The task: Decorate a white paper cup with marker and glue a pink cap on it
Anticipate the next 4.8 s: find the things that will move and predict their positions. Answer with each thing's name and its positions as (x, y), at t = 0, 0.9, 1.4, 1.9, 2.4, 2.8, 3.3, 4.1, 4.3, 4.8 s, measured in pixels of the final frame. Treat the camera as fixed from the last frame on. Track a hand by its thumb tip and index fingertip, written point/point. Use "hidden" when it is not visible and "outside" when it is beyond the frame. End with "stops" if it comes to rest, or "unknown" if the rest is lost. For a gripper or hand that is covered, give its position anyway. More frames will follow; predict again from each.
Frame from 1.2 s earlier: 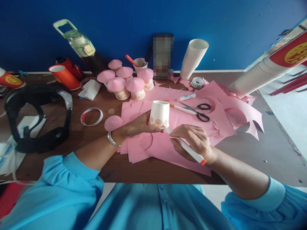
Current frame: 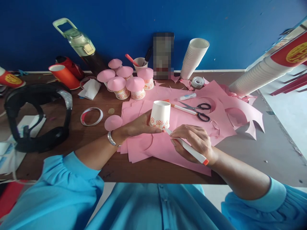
white marker with orange end: (188, 148) (187, 148) (192, 148) (190, 140) (190, 145) (188, 146) (187, 144) (187, 145) stops
left hand: (165, 133)/(168, 120) (165, 133)/(167, 119) (166, 132)/(169, 117) (166, 126)/(171, 116) (166, 130)/(168, 120) (165, 130)/(169, 116) (166, 130)/(170, 117) (165, 130)/(168, 119) (166, 131)/(169, 117) (166, 130)/(171, 112)
right hand: (174, 137)/(171, 139) (172, 137)/(170, 140) (176, 137)/(173, 139) (175, 133)/(174, 128) (174, 137)/(172, 135) (173, 137)/(172, 138) stops

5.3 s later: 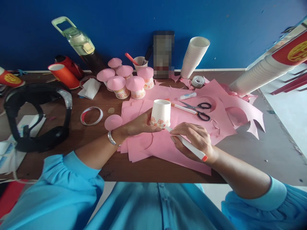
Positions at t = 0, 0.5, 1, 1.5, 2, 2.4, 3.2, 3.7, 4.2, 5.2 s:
right hand: (174, 135)/(171, 136) (174, 135)/(170, 138) (177, 135)/(175, 136) (173, 133)/(171, 129) (175, 136)/(171, 137) (173, 135)/(171, 137) (174, 134)/(171, 136) (175, 135)/(171, 137) (174, 135)/(170, 136) (174, 135)/(170, 139)

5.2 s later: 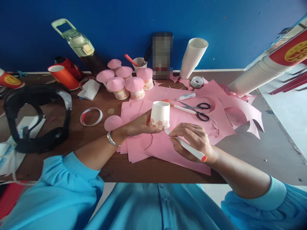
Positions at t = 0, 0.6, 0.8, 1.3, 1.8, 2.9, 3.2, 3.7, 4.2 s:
white marker with orange end: (187, 146) (191, 140) (187, 140) (189, 144) (187, 144) (187, 144) (190, 145) (188, 144) (187, 145)
left hand: (166, 132)/(167, 119) (164, 125)/(171, 110) (165, 130)/(172, 113) (164, 131)/(167, 122) (164, 131)/(166, 121) (164, 131)/(169, 121) stops
right hand: (173, 135)/(170, 140) (175, 132)/(174, 128) (172, 134)/(170, 129) (176, 135)/(172, 135) (174, 135)/(171, 135) (174, 134)/(171, 137) stops

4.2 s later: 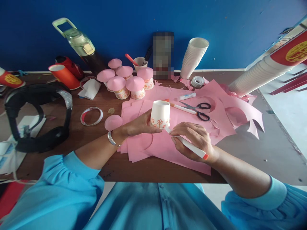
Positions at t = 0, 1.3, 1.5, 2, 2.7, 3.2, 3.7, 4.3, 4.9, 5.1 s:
left hand: (166, 132)/(169, 120) (166, 132)/(172, 112) (166, 130)/(172, 113) (164, 129)/(168, 119) (165, 129)/(171, 114) (165, 129)/(171, 114) (165, 131)/(170, 116) (167, 130)/(172, 110) (167, 132)/(168, 117) (167, 132)/(168, 118)
right hand: (174, 134)/(171, 137) (174, 133)/(171, 126) (176, 135)/(173, 129) (174, 134)/(171, 135) (175, 132)/(171, 132) (175, 132)/(171, 135) (176, 133)/(173, 134) (175, 132)/(172, 134) (174, 134)/(171, 137) (174, 134)/(171, 137)

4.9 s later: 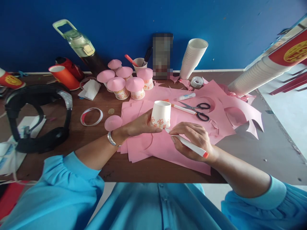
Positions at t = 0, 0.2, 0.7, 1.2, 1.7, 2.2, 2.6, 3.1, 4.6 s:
white marker with orange end: (187, 143) (187, 143) (193, 135) (189, 141) (189, 143) (189, 141) (189, 142) (190, 143) (194, 142)
left hand: (167, 132)/(168, 117) (167, 132)/(168, 118) (163, 126)/(170, 110) (165, 129)/(171, 113) (163, 129)/(168, 118) (164, 130)/(168, 119) (165, 130)/(171, 115) (165, 129)/(172, 111) (163, 129)/(169, 113)
right hand: (174, 134)/(171, 137) (174, 134)/(171, 137) (179, 129)/(177, 124) (174, 135)/(172, 130) (174, 134)/(171, 135) (175, 132)/(172, 133) (175, 132)/(172, 134) (175, 133)/(172, 135) (177, 134)/(174, 131)

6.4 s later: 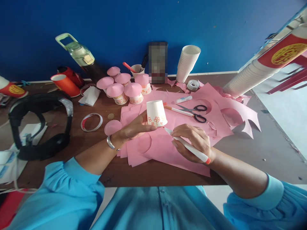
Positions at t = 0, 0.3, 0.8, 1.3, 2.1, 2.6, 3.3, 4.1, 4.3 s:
white marker with orange end: (189, 147) (189, 134) (184, 126) (183, 126) (186, 131) (187, 139) (184, 124) (181, 116) (183, 115)
left hand: (161, 129)/(166, 121) (160, 130)/(162, 113) (161, 131)/(164, 112) (161, 133)/(165, 115) (162, 132)/(166, 114) (159, 129)/(164, 121) (158, 128)/(160, 112) (160, 129)/(154, 104) (154, 113)/(147, 99)
right hand: (174, 139)/(171, 137) (177, 129)/(172, 127) (170, 129)/(171, 120) (169, 129)/(169, 120) (173, 133)/(168, 121) (175, 138)/(171, 124) (173, 127)/(172, 113) (168, 126)/(174, 103) (169, 124)/(176, 103)

